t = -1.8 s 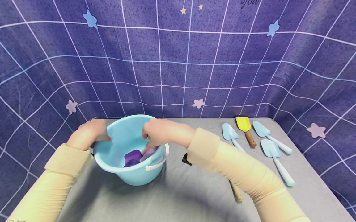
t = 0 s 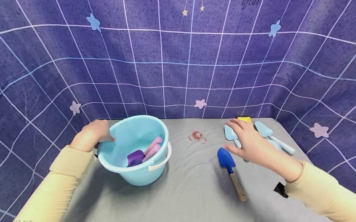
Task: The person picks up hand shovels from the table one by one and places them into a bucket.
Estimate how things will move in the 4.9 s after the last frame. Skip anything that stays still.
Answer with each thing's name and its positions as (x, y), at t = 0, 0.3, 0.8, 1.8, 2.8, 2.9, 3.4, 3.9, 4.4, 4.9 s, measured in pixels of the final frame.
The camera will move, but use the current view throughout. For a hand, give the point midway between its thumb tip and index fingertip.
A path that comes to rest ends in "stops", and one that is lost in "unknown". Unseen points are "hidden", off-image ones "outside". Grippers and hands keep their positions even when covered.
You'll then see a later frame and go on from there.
dark blue shovel with wooden handle: (231, 171) (231, 171) (231, 171) (231, 171) (238, 157) (238, 156) (231, 140) (212, 126) (187, 125) (168, 129)
right hand: (222, 134) (228, 150) (231, 171) (232, 182) (243, 163) (243, 161) (238, 144) (218, 129) (193, 126) (173, 127)

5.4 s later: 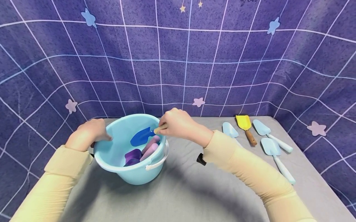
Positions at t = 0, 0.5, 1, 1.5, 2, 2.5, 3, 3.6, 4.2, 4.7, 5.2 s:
dark blue shovel with wooden handle: (152, 133) (138, 142) (137, 148) (137, 153) stops
right hand: (154, 131) (141, 139) (139, 146) (138, 147) (139, 149) (140, 149) (143, 135) (169, 121) (214, 129) (228, 140) (235, 145)

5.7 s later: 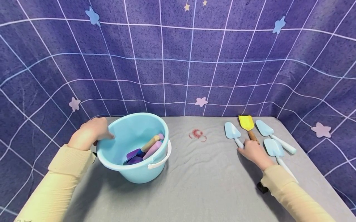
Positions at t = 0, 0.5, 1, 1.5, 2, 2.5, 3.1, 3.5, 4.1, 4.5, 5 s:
light blue shovel with white handle: (236, 139) (236, 139) (239, 138) (240, 136) (235, 127) (223, 112) (201, 105) (183, 111) (159, 129) (147, 143) (141, 153)
right hand: (238, 148) (238, 149) (241, 143) (243, 141) (242, 132) (231, 115) (211, 106) (193, 109) (168, 123) (153, 137) (146, 147)

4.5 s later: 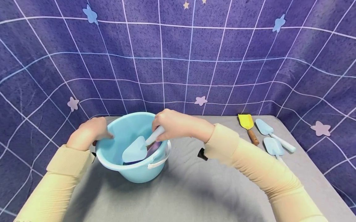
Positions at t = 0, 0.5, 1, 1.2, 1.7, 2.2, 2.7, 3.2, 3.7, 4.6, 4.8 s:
light blue shovel with white handle: (147, 143) (141, 154) (141, 159) (141, 160) (143, 159) stops
right hand: (153, 137) (145, 147) (141, 152) (140, 153) (141, 152) (148, 149) (169, 135) (193, 118) (218, 114) (242, 121) (244, 123)

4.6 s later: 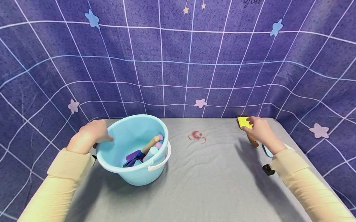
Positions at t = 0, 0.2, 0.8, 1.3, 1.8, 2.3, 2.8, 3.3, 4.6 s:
yellow shovel with brown handle: (247, 130) (247, 130) (247, 131) (247, 131) (247, 132) (250, 131) (252, 131) (250, 127) (225, 112)
right hand: (241, 124) (244, 126) (245, 137) (246, 135) (247, 135) (248, 134) (250, 132) (250, 127) (225, 108)

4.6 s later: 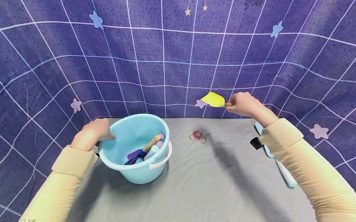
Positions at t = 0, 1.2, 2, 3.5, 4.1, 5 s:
yellow shovel with brown handle: (225, 104) (182, 117) (159, 135) (142, 149) (138, 158) (140, 157)
right hand: (225, 108) (185, 119) (161, 134) (141, 147) (140, 150) (144, 140)

